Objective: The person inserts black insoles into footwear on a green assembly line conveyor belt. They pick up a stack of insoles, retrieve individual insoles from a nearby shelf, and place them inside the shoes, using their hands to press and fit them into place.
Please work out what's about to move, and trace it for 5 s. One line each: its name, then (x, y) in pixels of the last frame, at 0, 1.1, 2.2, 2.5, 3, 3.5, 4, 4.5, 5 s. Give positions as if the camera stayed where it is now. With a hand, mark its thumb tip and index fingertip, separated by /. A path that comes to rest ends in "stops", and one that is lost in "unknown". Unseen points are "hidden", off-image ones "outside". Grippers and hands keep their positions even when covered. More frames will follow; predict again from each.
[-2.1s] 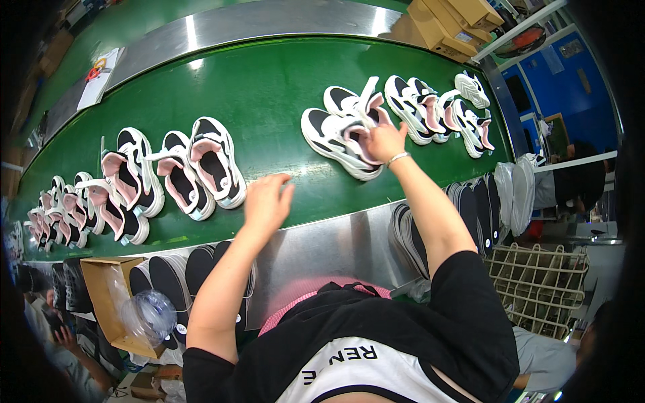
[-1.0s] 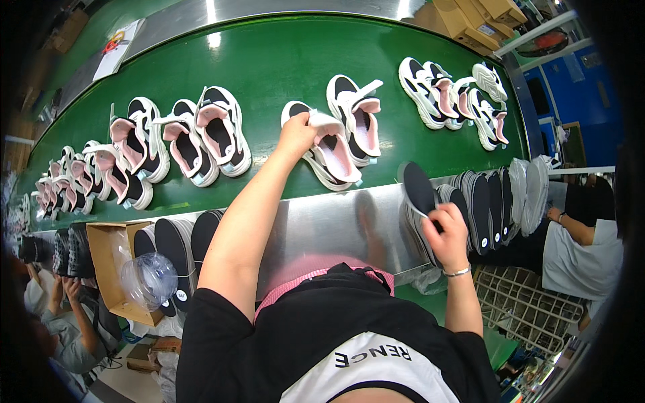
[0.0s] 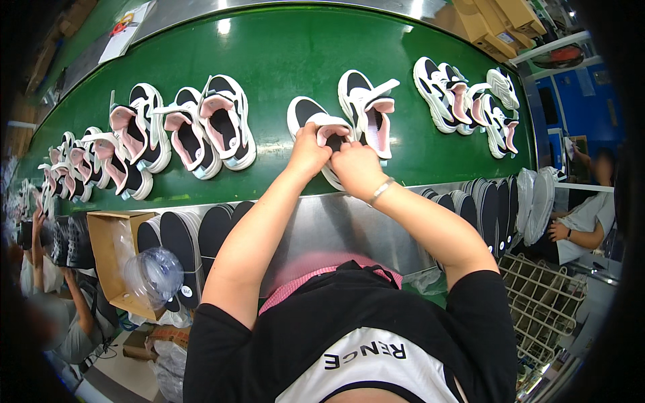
black and white sneaker with pink lining: (319, 138) (324, 143) (282, 128) stops
black and white sneaker with pink lining: (366, 114) (366, 114) (357, 133) (358, 137) (356, 138) (352, 137) (351, 135) (354, 138) (359, 138)
black insole: (335, 143) (337, 153) (293, 135) stops
black insole: hidden (452, 208) (481, 221) (423, 189) (376, 150) (366, 141) (361, 140) (368, 148) (378, 154)
left hand: (327, 144)/(334, 130) (321, 150)/(320, 136) (364, 116)/(356, 112) (365, 119)/(352, 109) (352, 117)/(340, 117) (354, 123)/(342, 122) (355, 122)/(342, 121) (353, 121)/(341, 121) (362, 116)/(369, 119)
right hand: (341, 165)/(343, 165) (350, 185)/(348, 184) (475, 235)/(486, 233) (417, 180)/(410, 185) (394, 167)/(396, 160) (364, 152)/(363, 150) (364, 153)/(360, 146) (380, 177)/(378, 173) (369, 130)/(369, 139)

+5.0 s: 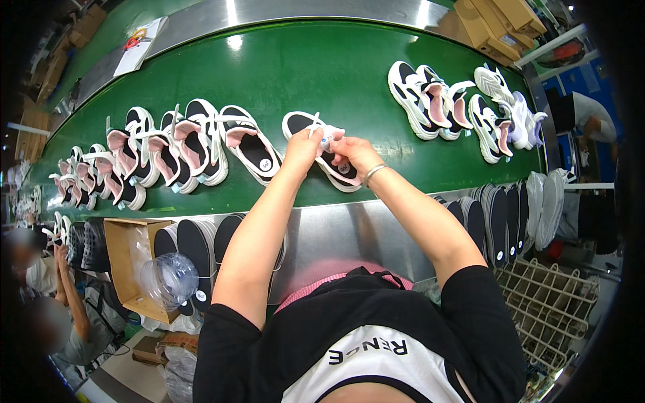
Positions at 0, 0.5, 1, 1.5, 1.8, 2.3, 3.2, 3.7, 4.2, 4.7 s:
black and white sneaker with pink lining: (324, 151) (291, 133) stops
black insole: (340, 166) (293, 142) (293, 142) (293, 142) (293, 142) (293, 142) (293, 142) hidden hidden hidden
clear plastic bottle container: (168, 281) (168, 281) (172, 281) (125, 265) (151, 263) (203, 257) stops
blue stool with cardboard seat: hidden (213, 336) (213, 336) (213, 336) (213, 336) (213, 336) (287, 321) (287, 319) hidden hidden
left hand: (322, 129)/(332, 131) (355, 168)/(355, 167) (188, 289)/(165, 287) (131, 290)/(133, 289) (156, 283)/(157, 285) (220, 320)/(215, 320) (327, 316)/(322, 312) (318, 281)/(312, 280) (314, 273)/(308, 273) (315, 295)/(309, 296)
right hand: (332, 143)/(334, 151) (362, 163)/(357, 171) outside outside (401, 263)/(368, 267) (397, 248)/(393, 250) (386, 260)/(384, 267) (387, 260)/(385, 269) (391, 247)/(381, 256) (550, 372)/(564, 363)

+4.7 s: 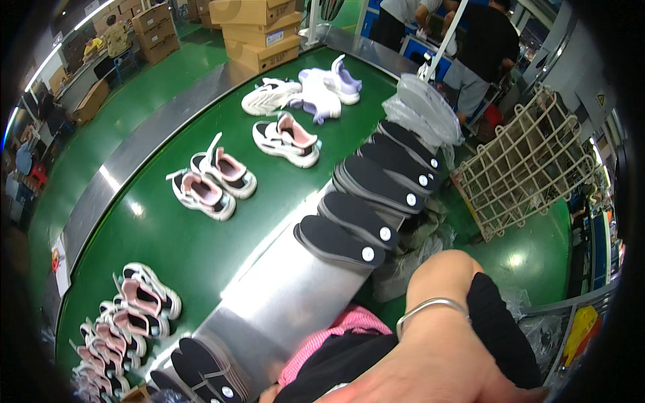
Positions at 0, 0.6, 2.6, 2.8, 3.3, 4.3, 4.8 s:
black and white sneaker with pink lining: (204, 193) (204, 193) (276, 290) (276, 289) (277, 288) (275, 293) (273, 302)
black and white sneaker with pink lining: (226, 172) (226, 172) (226, 172) (226, 172) (226, 172) (226, 172) (309, 239)
black insole: (340, 240) (343, 233) (295, 279) (293, 270) (296, 266) (285, 294) (280, 291)
black insole: (359, 219) (359, 219) (359, 219) (359, 219) (359, 219) (359, 219) (377, 189)
left hand: (280, 380)/(281, 383) (236, 227)/(222, 218) (279, 287)/(268, 270) (284, 291)/(272, 275) (285, 288)/(275, 275) (259, 291)/(251, 276) (322, 241)/(298, 229)
right hand: (528, 370)/outside (361, 250)/(360, 235) (311, 299)/(313, 293) (296, 291)/(297, 286) (303, 290)/(293, 284) (314, 307)/(304, 297) (383, 206)/(392, 192)

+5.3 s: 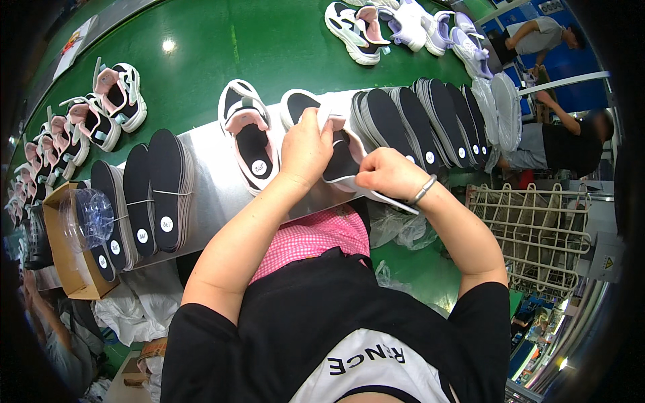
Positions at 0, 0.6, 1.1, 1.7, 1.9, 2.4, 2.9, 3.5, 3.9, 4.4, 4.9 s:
black and white sneaker with pink lining: (326, 139) (335, 152) (335, 152) (337, 151) (340, 151) (340, 158) (338, 153) (340, 151) (343, 151) (354, 152) (364, 156)
black insole: (353, 169) (355, 161) (352, 156) (355, 153) (357, 152) (356, 170) (357, 165) (357, 155) (357, 155) (370, 172) (356, 162)
left hand: (330, 123)/(318, 116) (340, 138)/(329, 129) (342, 137)/(331, 129) (344, 133)/(332, 127) (346, 131)/(334, 124) (334, 144)/(323, 137) (342, 137)/(336, 133) (348, 135)/(341, 129) (346, 132)/(341, 133) (354, 121)/(362, 130) (335, 138)/(331, 134)
right hand: (360, 181)/(369, 180) (362, 184)/(366, 168) (355, 174)/(357, 171) (354, 171)/(357, 167) (359, 174)/(361, 173) (375, 168)/(367, 154) (370, 194)/(364, 182) (347, 173)/(353, 171) (352, 173)/(356, 171) (366, 142)/(365, 154) (388, 166)/(381, 169)

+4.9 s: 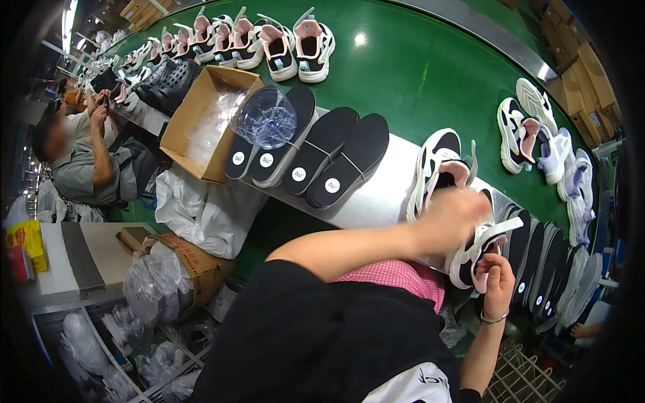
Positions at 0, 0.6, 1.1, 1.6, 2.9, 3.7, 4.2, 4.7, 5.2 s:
black and white sneaker with pink lining: (436, 175) (445, 170) (415, 61) (404, 67) stops
black and white sneaker with pink lining: (478, 245) (462, 212) (442, 94) (437, 88) stops
black and white sneaker with pink lining: (516, 135) (516, 135) (516, 135) (495, 111) (497, 174) (480, 206) stops
black and white sneaker with pink lining: (535, 105) (535, 105) (535, 105) (535, 105) (543, 179) (535, 225) stops
black insole: (466, 245) (461, 227) (440, 92) (440, 87) hidden hidden hidden hidden hidden
black insole: (516, 252) (516, 252) (516, 252) (516, 252) (516, 252) (526, 245) (487, 224) (488, 232) (484, 215)
left hand: (483, 216)/(481, 210) (452, 228)/(462, 178) (443, 79)/(441, 50) (493, 162)/(501, 137) (496, 207)/(502, 196) (495, 186)/(491, 179) (498, 192)/(489, 186) (491, 206)/(488, 195) (484, 213)/(489, 198)
right hand: (493, 264)/(486, 263) (456, 253)/(464, 250) (510, 198)/(520, 184) (512, 148)/(508, 137) (519, 191)/(530, 195) (513, 253)/(525, 253) (493, 252)/(494, 251) (492, 253)/(498, 249) (479, 233)/(476, 231)

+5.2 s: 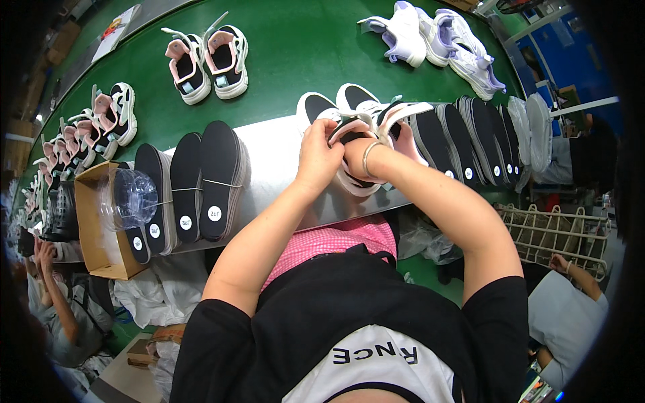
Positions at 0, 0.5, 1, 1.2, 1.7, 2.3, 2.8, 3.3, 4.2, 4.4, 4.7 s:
black and white sneaker with pink lining: (340, 142) (341, 142) (344, 141) (345, 143) (342, 136) (347, 136) (350, 133) (356, 128) stops
black and white sneaker with pink lining: (384, 123) (384, 123) (384, 123) (384, 123) (384, 123) (384, 123) (384, 123) (384, 123) (404, 147) stops
black insole: (354, 140) (355, 140) (362, 147) (364, 158) (351, 150) (358, 148) (351, 141) stops
black insole: hidden hidden hidden (493, 140) (493, 140) (493, 140) (493, 140) (485, 129) (410, 151) (419, 164) (414, 154)
left hand: (337, 143)/(334, 125) (341, 142)/(339, 127) (354, 138)/(350, 123) (345, 116)/(354, 121) (339, 108)/(335, 107) (117, 182)/(107, 173) (369, 184)/(361, 169) (413, 129)/(399, 92) (400, 132)/(389, 121) stops
right hand: (352, 163)/(350, 163) (359, 165)/(354, 156) (364, 183)/(368, 173) (363, 129)/(354, 138) (394, 132)/(387, 138) (431, 169)/(440, 151) (444, 152)/(447, 144) (481, 142)/(488, 146) (410, 166)/(413, 165) (426, 183)/(433, 170) (419, 175)/(419, 173)

